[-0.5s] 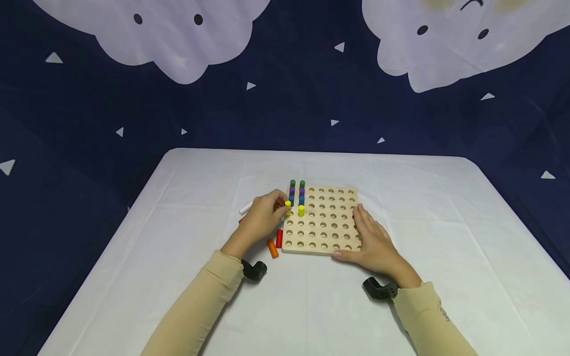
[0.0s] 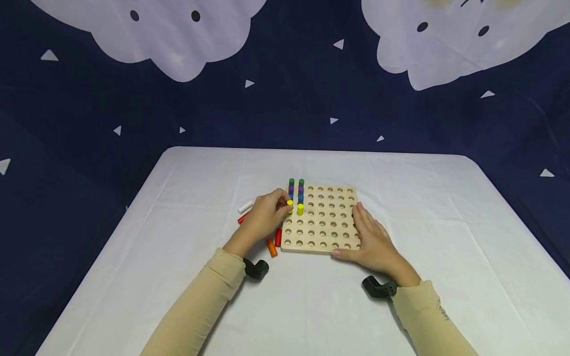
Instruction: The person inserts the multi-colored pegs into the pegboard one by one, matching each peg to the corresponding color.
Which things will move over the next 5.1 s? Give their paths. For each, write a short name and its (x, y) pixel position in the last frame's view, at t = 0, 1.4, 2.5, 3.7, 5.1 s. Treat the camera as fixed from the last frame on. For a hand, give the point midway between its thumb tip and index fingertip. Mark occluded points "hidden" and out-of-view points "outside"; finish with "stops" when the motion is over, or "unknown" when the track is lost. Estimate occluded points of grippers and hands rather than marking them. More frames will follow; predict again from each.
white peg: (245, 207) (246, 206) (275, 204) (299, 214) (300, 218)
left hand: (292, 205) (245, 206) (280, 206) (304, 217) (274, 203)

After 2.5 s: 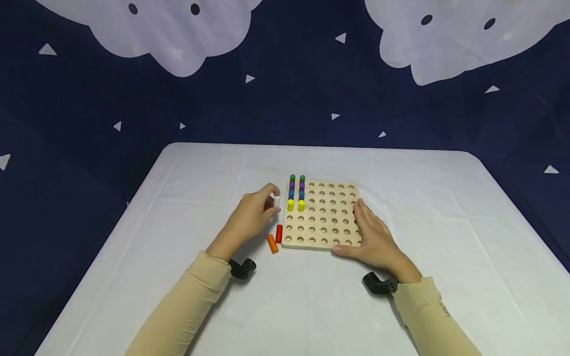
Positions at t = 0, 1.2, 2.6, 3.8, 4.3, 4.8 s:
white peg: (275, 201) (299, 211) stops
white peg: (237, 240) (237, 240) (237, 240) (237, 240) (239, 238) (255, 228)
left hand: (280, 202) (305, 213) (275, 200) (247, 223) (241, 244) (258, 230)

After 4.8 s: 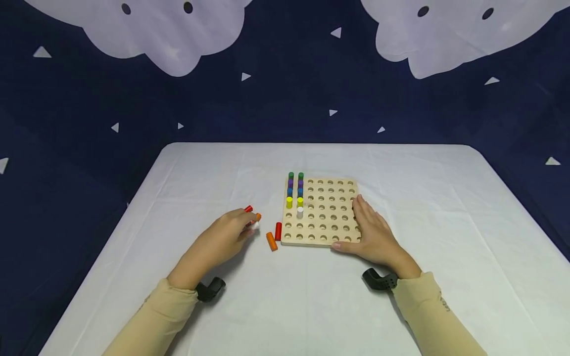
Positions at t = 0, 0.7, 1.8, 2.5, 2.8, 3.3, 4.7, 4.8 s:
white peg: (254, 226) (286, 209) stops
red peg: (248, 209) hidden hidden (246, 211) (251, 208) (289, 215) (299, 222) (299, 222)
left hand: (257, 229) (290, 211) (269, 207) (247, 210) (255, 208) (292, 219) (278, 216) (276, 222)

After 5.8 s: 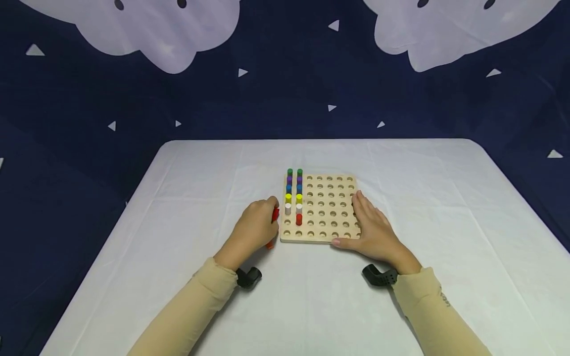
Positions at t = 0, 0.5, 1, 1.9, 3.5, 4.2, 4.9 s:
red peg: (275, 214) (281, 213) (285, 216) stops
orange peg: (270, 245) (270, 245) (270, 245) (270, 245) (290, 222) (297, 228) (298, 230)
left hand: (277, 215) (285, 216) (289, 215) (278, 218) (296, 226) (302, 232) (299, 231)

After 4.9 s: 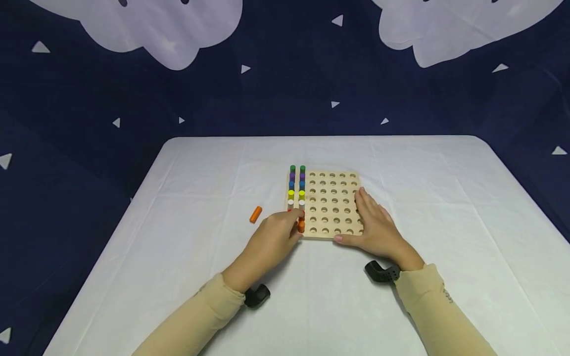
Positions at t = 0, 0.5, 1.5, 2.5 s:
orange peg: (256, 215) (257, 213) (281, 221) hidden
left hand: (302, 228) (260, 209) (285, 223) unknown

